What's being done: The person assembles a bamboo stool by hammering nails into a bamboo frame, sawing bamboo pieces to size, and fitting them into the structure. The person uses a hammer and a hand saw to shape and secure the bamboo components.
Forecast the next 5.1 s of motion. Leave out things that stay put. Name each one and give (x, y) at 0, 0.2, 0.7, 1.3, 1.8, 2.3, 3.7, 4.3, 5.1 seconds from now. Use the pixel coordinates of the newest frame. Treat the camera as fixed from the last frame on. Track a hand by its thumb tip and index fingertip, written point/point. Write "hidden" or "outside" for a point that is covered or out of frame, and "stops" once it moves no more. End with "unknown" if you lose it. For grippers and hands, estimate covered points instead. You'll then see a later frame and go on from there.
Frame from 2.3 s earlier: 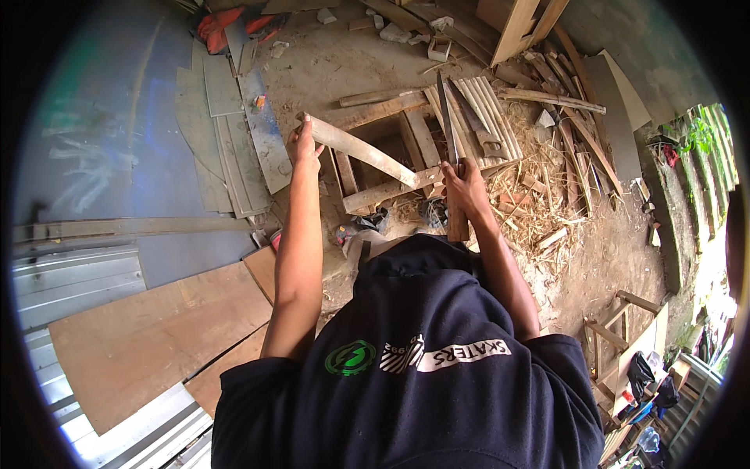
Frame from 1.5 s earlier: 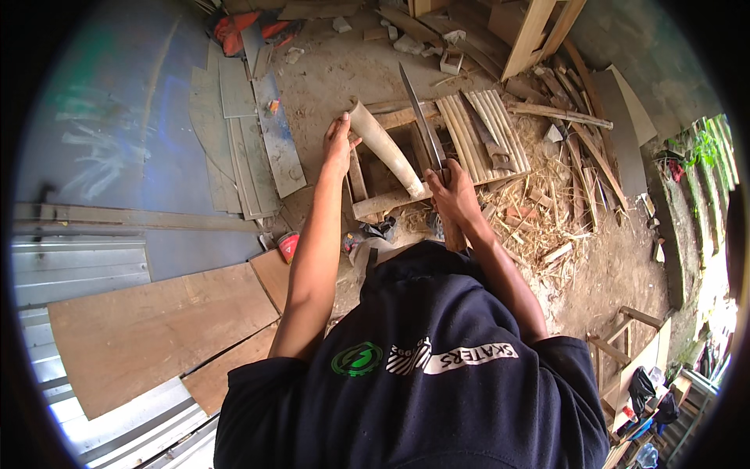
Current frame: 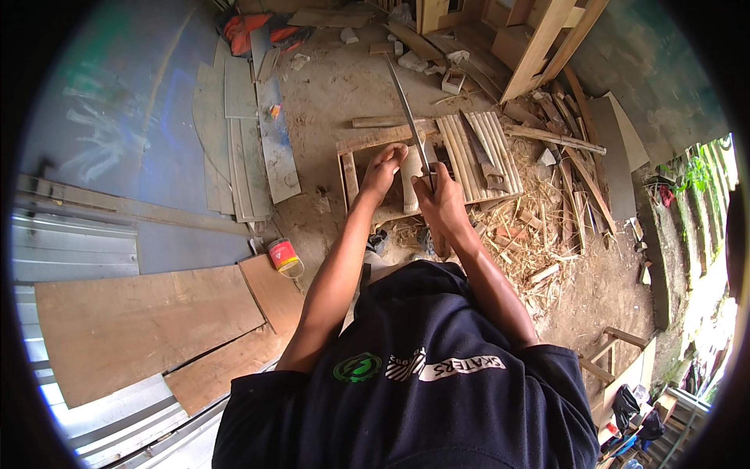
machete with wooden handle: (418, 143) (418, 150) (433, 145) (441, 146) (431, 153) (429, 143) (403, 139) (399, 158) (408, 132)
split bamboo half-section: (410, 176) (411, 178) (418, 179) (408, 173) (396, 168) (412, 172) (396, 180) stops
left hand: (404, 148)/(407, 144) (403, 150)/(405, 143) (399, 122)/(400, 121) (396, 137)/(404, 142) (365, 126)/(378, 131) (399, 135)/(401, 143) (364, 118)/(384, 133) (357, 120)/(379, 125) (376, 128)/(384, 144)
right hand: (417, 180)/(430, 177) (418, 181)/(432, 180) (432, 186)/(442, 181) (427, 184)/(437, 176) (422, 195)/(437, 180) (428, 193)/(446, 170) (408, 194)/(422, 169) (406, 195)/(419, 173) (410, 187)/(425, 161)

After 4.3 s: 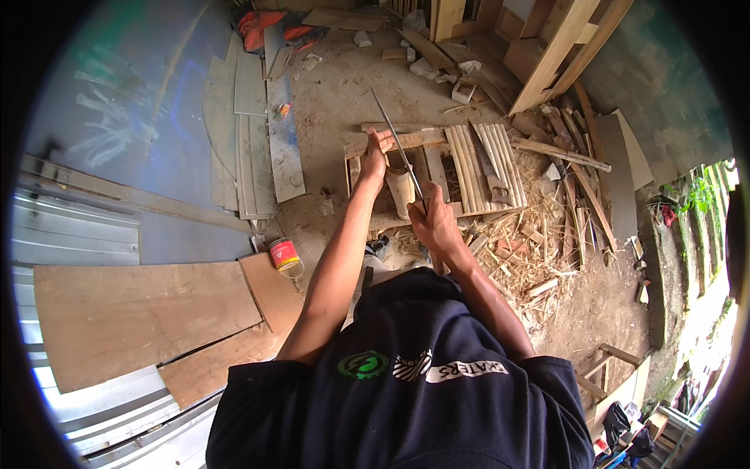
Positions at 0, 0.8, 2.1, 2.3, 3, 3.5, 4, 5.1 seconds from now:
machete with wooden handle: (408, 168) (419, 143) (403, 179) (408, 188) (401, 204) (392, 214) (406, 238) (415, 253)
thin bamboo sliver: hidden hidden (400, 191) (397, 201) (373, 208) (353, 214) (361, 212) hidden
left hand: (368, 126)/(389, 132) (386, 135)/(393, 151) (373, 141)/(383, 158) (369, 148)/(381, 162) (364, 156)/(370, 164) (365, 145)/(366, 157) (375, 140)/(375, 151) (374, 149)/(371, 172)
right hand: (412, 205)/(427, 183) (417, 197)/(434, 172) (406, 218)/(409, 225) (405, 225)/(412, 237) (388, 240)/(389, 241) (400, 241)/(406, 240) (407, 257)/(410, 257) (420, 274)/(424, 274)

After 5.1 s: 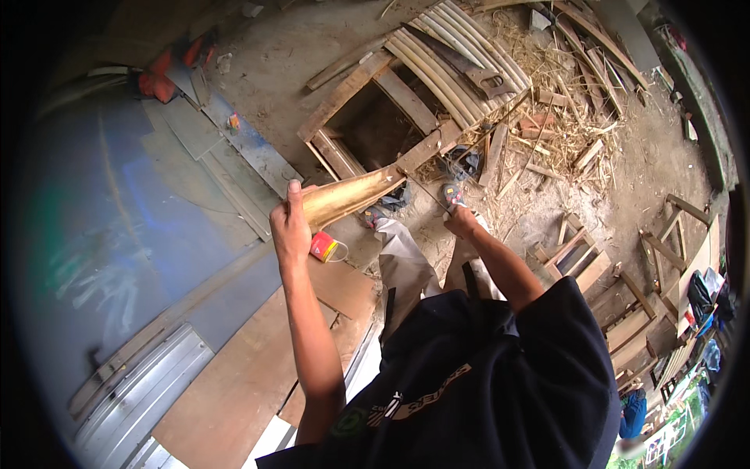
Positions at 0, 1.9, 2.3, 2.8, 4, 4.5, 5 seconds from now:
machete with wooden handle: (434, 197) (443, 203) (441, 198) (437, 193) (441, 196) (463, 187) (463, 169)
split bamboo half-section: (349, 196) (339, 216) (339, 212) (340, 219) (340, 224) (322, 221) (317, 197)
left hand: (292, 184)/(316, 193) (283, 217)/(302, 213) (279, 221)/(299, 216) (270, 238)/(291, 231) (279, 239)/(297, 233) (245, 261)/(260, 232) (248, 204)/(259, 179)
right hand: (448, 219)/(454, 214) (469, 226)/(475, 221) (463, 223)/(470, 218) (454, 224)/(459, 218) (460, 217)/(463, 211) (462, 201)/(476, 205) (479, 199)/(492, 194)

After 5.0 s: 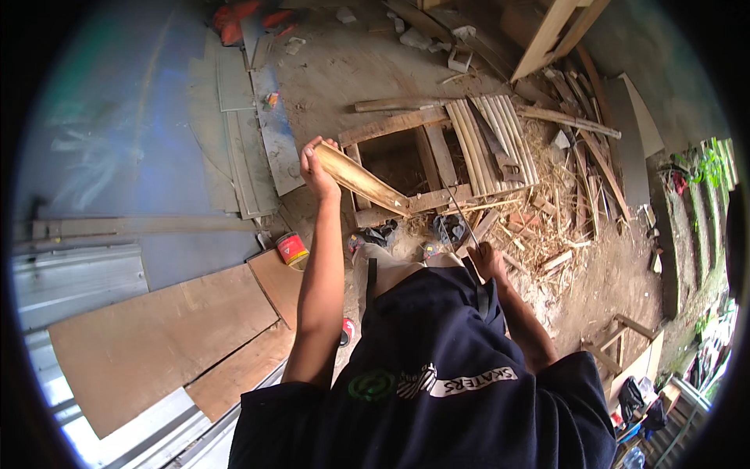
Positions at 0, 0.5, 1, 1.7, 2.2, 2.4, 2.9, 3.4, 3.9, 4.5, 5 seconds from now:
machete with wooden handle: (465, 223) (424, 222) (413, 221) (404, 228) (400, 228) (422, 232) (395, 221) (398, 227) (400, 222) (398, 226) (414, 220)
split bamboo half-section: (361, 181) (366, 144) (376, 157) (373, 158) (372, 158) (372, 162) (368, 165) stops
left hand: (305, 151)/(320, 140) (372, 139)/(372, 141) (380, 128)/(374, 129) (377, 132)/(373, 135) (378, 133)/(372, 135) (376, 133)/(369, 135) (368, 137)/(361, 138) (372, 138)/(364, 138) (371, 138)/(362, 139) (353, 130)/(373, 136) (356, 131)/(365, 144)
right hand: (469, 250)/(479, 251) (434, 237)/(433, 253) (417, 236)/(416, 248) (416, 242)/(420, 253) (412, 245)/(413, 257) (413, 248)/(420, 251) (401, 244)/(408, 244) (404, 249)/(411, 250) (408, 245)/(414, 244) (409, 249)/(413, 251) (417, 244)/(422, 243)

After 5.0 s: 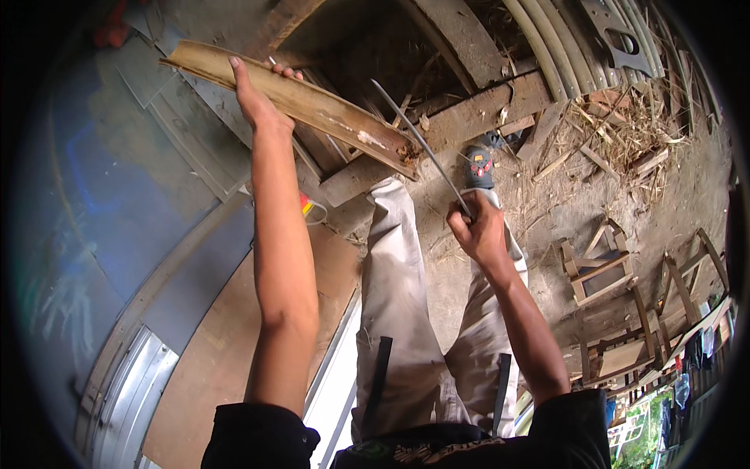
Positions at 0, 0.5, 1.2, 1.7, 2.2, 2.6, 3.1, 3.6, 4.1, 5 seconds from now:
machete with wooden handle: (434, 161) (420, 166) (427, 163) (448, 163) (437, 180) (447, 195) (528, 195) (580, 265) (491, 391) (100, 446)
split bamboo half-section: (302, 103) (302, 109) (305, 132) (316, 99) (317, 98) (306, 104) (168, 170) (236, 165) (211, 248) (219, 325)
left hand: (228, 63)/(267, 66) (232, 68)/(264, 70) (229, 106)/(264, 105) (245, 63)/(290, 57) (248, 55)/(295, 49) (234, 72)/(292, 57) (154, 228)/(198, 118) (246, 149)/(206, 139) (98, 230)/(120, 170) (54, 297)/(102, 212)
right hand: (449, 212)/(459, 203) (444, 208)/(459, 203) (442, 202)/(456, 196) (476, 196)/(484, 213) (465, 209)/(472, 221) (466, 225)/(472, 242) (518, 265)/(527, 262) (517, 372)/(542, 353) (467, 429)/(513, 381) outside/(286, 463)

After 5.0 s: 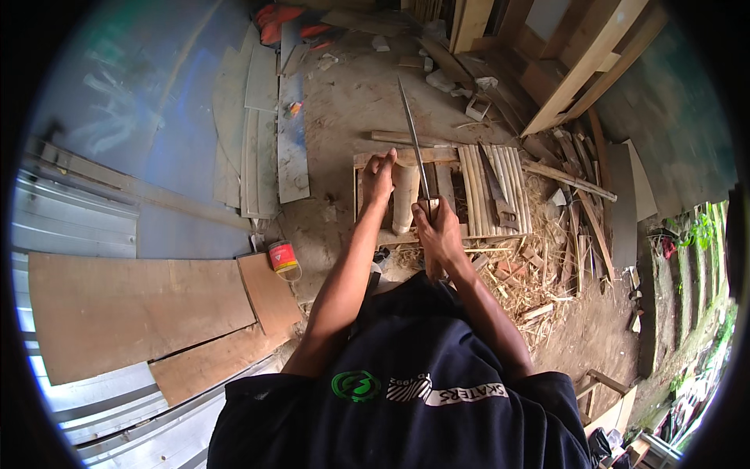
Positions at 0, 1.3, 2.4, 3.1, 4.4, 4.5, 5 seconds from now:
machete with wooden handle: (421, 170) (417, 177) (416, 178) (407, 191) (429, 279) (431, 277) (441, 276)
split bamboo half-section: (404, 196) (405, 199) (405, 201) (398, 198) (381, 216) (382, 218) (362, 221)
narrow bamboo slat: hidden hidden hidden (410, 192) (474, 230) (479, 244) (423, 266)
left hand: (394, 150)/(392, 157) (391, 162)/(390, 166) (389, 160)/(389, 166) (374, 172)/(381, 174) (332, 189)/(343, 200) (331, 190)/(343, 201) (312, 190)/(322, 200)
right hand: (416, 209)/(428, 205) (416, 212)/(422, 224) (419, 213)/(431, 219) (412, 224)/(424, 226) (423, 281)/(427, 293) (426, 283)/(427, 294) (431, 291)/(435, 295)

